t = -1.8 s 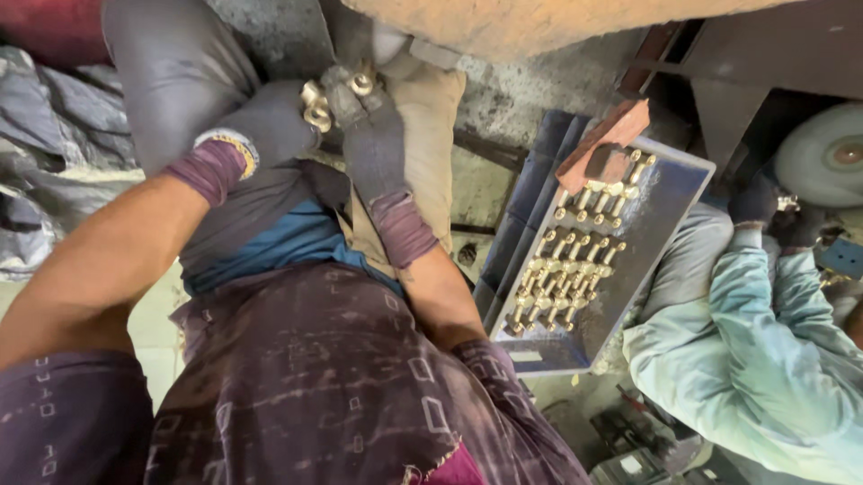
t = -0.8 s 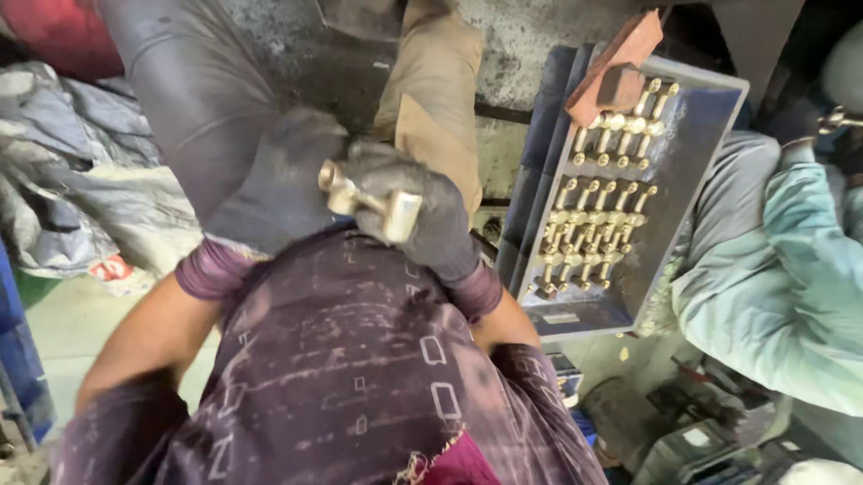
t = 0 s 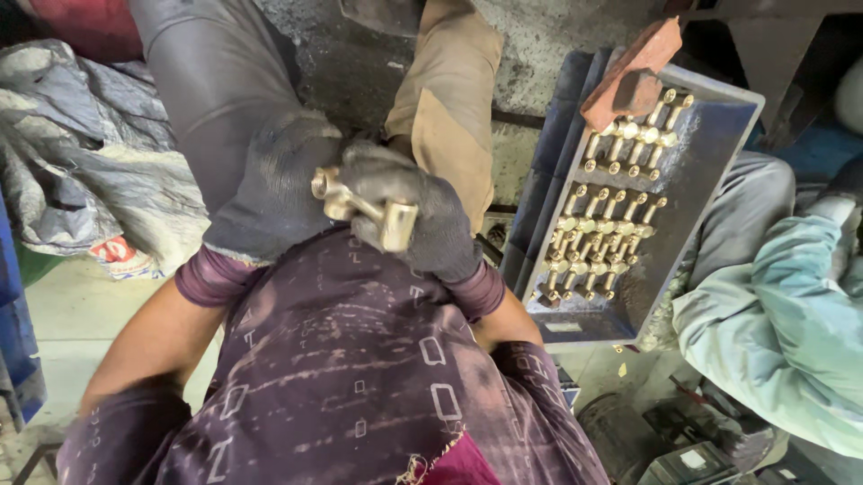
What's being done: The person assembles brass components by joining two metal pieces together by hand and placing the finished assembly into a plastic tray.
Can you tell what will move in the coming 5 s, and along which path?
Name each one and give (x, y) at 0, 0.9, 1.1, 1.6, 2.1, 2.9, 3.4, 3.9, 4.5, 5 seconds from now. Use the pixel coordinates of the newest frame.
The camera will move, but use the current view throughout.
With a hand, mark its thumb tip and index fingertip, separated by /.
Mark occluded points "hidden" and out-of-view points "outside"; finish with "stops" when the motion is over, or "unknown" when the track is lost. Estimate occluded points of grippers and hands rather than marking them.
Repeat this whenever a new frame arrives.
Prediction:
brass mixer tap body: (349, 202) (331, 61) (336, 72) (351, 195) (367, 194) (34, 241) outside hidden hidden hidden
left hand: (348, 190)/(337, 139) (338, 96)/(339, 76) (337, 99)/(333, 83) (342, 186)/(326, 163) (367, 186)/(349, 168) (56, 278)/(38, 276) outside (135, 213)/(158, 209) (457, 121)/(467, 159) (491, 133)/(479, 131)
right hand: (351, 232)/(345, 184) (331, 54)/(332, 35) (345, 76)/(342, 58) (341, 189)/(335, 160) (370, 213)/(382, 167) (327, 167)/(327, 158) (349, 174)/(342, 157) (466, 229)/(423, 216) (442, 192)/(442, 173) (524, 266)/(517, 292)

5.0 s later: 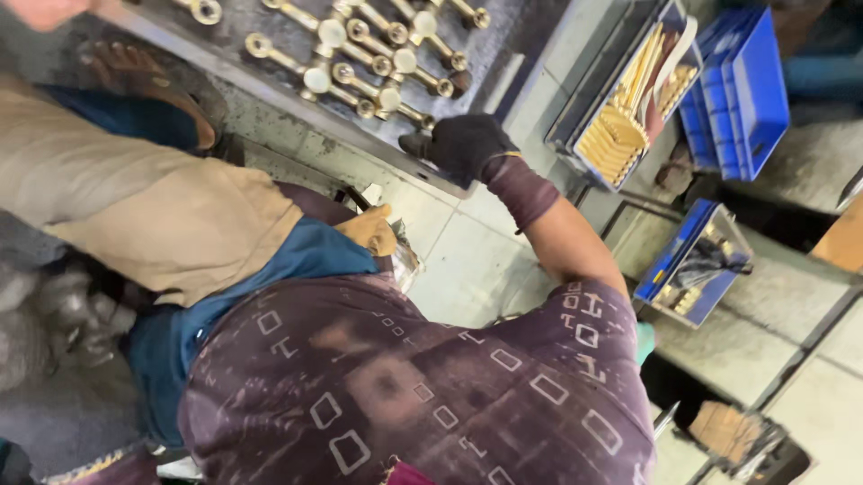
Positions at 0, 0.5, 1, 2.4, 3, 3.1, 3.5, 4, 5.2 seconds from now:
brass mixer tap body: (317, 79) (317, 79) (317, 79) (317, 79) (317, 79) (332, 71) (285, 92) (171, 143) outside
left hand: (104, 218)/(131, 190) (114, 216)/(131, 192) (6, 302)/(25, 277) (346, 157)/(370, 105) outside/(41, 336) outside/(62, 340) (112, 326)/(88, 311) (53, 324)/(1, 307) outside
right hand: (408, 135)/(444, 148) (429, 147)/(436, 152) (450, 136)/(452, 149) (510, 90)/(478, 87) (349, 86)/(355, 51) (330, 59)/(340, 26) (312, 24)/outside (226, 47)/outside (83, 224)/(40, 199)

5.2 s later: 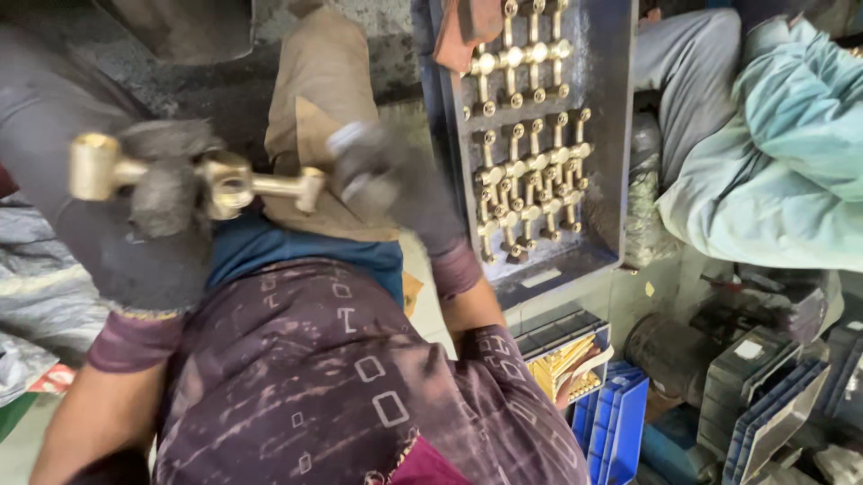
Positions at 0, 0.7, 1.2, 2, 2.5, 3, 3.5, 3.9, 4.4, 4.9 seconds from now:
brass mixer tap body: (224, 182) (156, 201) (166, 199) (168, 196) (209, 191) (141, 91) (138, 19) (111, 21) (136, 34) (145, 181)
small dark polishing compound block: (481, 16) (239, 81) (256, 62) (512, 20) (527, 48) stops
left hand: (167, 196)/(132, 155) (183, 208)/(137, 195) (194, 196)/(147, 183) (167, 182)/(147, 169) (165, 168)/(123, 137) (149, 97)/(143, 90) (164, 48)/(162, 48) (155, 63)/(147, 69) (178, 73)/(177, 70) (151, 197)/(98, 160)
right hand: (360, 168)/(361, 142) (262, 92)/(259, 91) (255, 46)/(245, 58) (496, 24)/(544, 13) (313, 189)/(292, 171) (257, 136)/(245, 130) (216, 72)/(197, 78) (192, 100)/(197, 92) (210, 97)/(204, 78) (288, 208)/(279, 186)

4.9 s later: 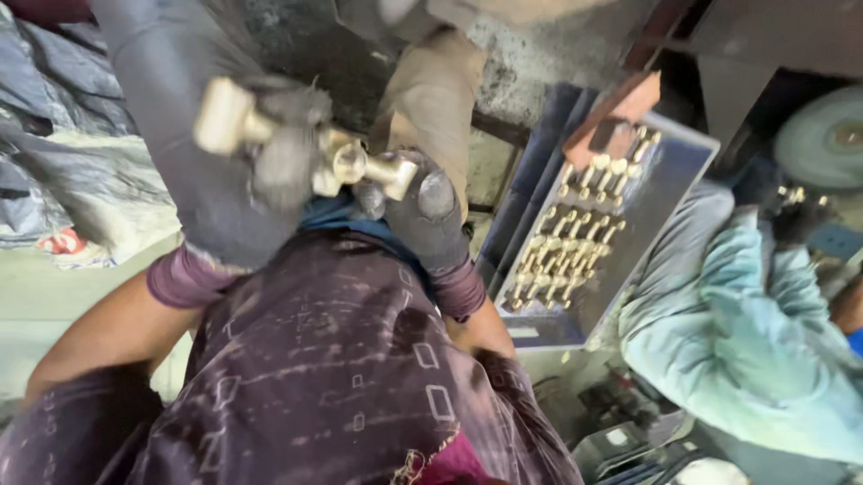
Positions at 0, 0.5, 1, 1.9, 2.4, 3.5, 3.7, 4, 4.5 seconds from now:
brass mixer tap body: (337, 159) (390, 326) (361, 203) (344, 68) (324, 58) (478, 269) (492, 268) (478, 270) (490, 225)
left hand: (314, 167)/(292, 117) (390, 399)/(419, 349) (266, 163)/(308, 150) (302, 52)/(298, 55) unknown
right hand: (377, 214)/(377, 192) (432, 296)/(419, 273) (394, 228)/(394, 205) (371, 113)/(353, 122) (338, 128)/(344, 113) (515, 262)/(499, 238) (556, 283)/(542, 260) (469, 259)/(478, 245) (471, 224)/(499, 205)

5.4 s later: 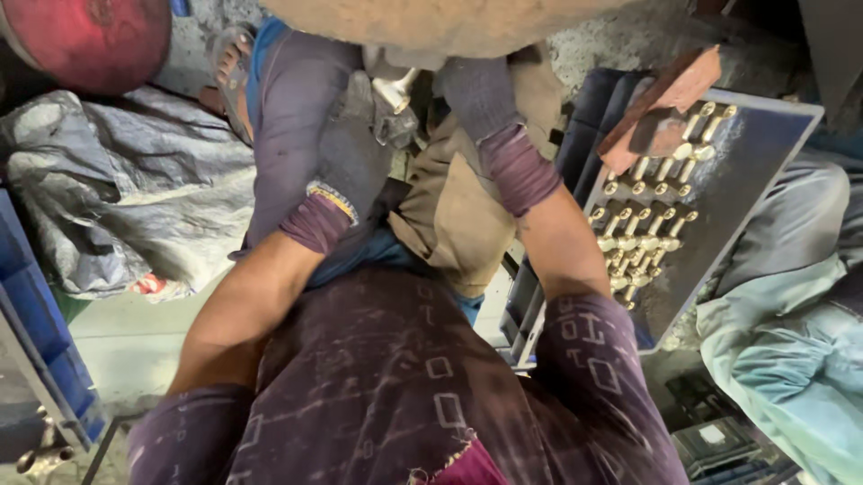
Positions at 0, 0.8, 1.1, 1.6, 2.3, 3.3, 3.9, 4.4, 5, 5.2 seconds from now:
brass mixer tap body: (402, 81) (422, 56) (459, 204) (541, 363) (472, 124) (395, 92) (470, 195) (495, 267) (400, 180) (369, 118)
small dark polishing compound block: (657, 132) (657, 132) (657, 132) (657, 132) (657, 132) (657, 132) (657, 132) (657, 132) (664, 151) (667, 134)
left hand: (389, 126)/(355, 70) (389, 112)/(359, 102) (397, 240)/(385, 184) (480, 354)/(479, 316) (391, 207)/(397, 171) (395, 145)/(365, 91) (385, 206)/(384, 170) (384, 206)/(431, 207) (332, 175)/(321, 179) (305, 97)/(284, 95)
right hand: (446, 67)/(452, 44) (418, 63)/(412, 52) (483, 184)/(456, 181) (509, 377)/(544, 321) (484, 142)/(477, 119) (435, 96)/(442, 80) (498, 168)/(453, 178) (480, 222)/(447, 221) (654, 154)/(681, 168) (637, 121)/(661, 136)

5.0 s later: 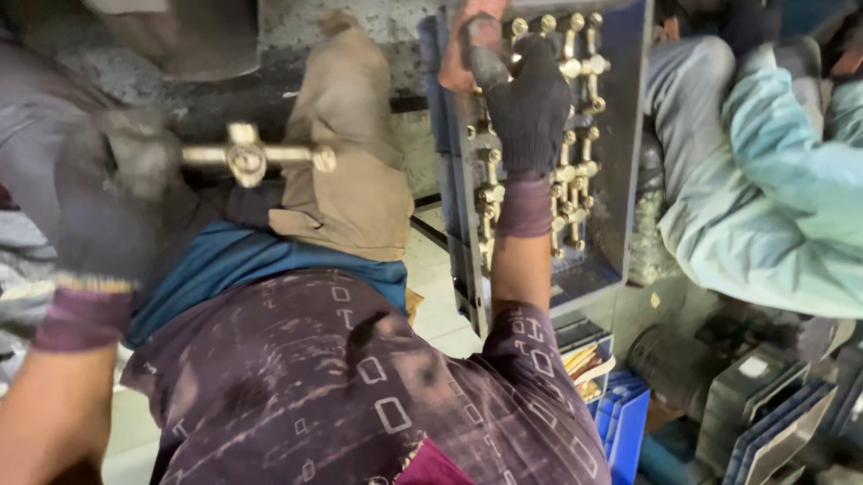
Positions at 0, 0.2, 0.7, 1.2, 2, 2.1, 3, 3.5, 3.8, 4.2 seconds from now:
brass mixer tap body: (245, 156) (183, 104) (126, 56) (119, 54) (95, 218) (131, 258) (245, 184) (150, 128) (95, 70) (102, 74)
small dark polishing compound block: (484, 40) (460, 17) (143, 75) (137, 62) (417, 28) stops
left hand: (164, 167)/(158, 176) (101, 99)/(81, 104) (54, 57)/(48, 73) (52, 65)/(49, 72) (260, 160)/(245, 153) (279, 161)/(269, 151) (179, 197)/(156, 161) (83, 164)/(46, 136) (38, 102)/outside (16, 93)/outside
right hand: (478, 48)/(512, 53) (438, 18)/(470, 25) (154, 105)/(174, 87) (161, 77)/(193, 36) (389, 100)/(421, 65) (291, 239)/(274, 190) (352, 172)/(346, 144) (254, 113)/(229, 70) (206, 73)/(199, 33) (221, 76)/(212, 56)

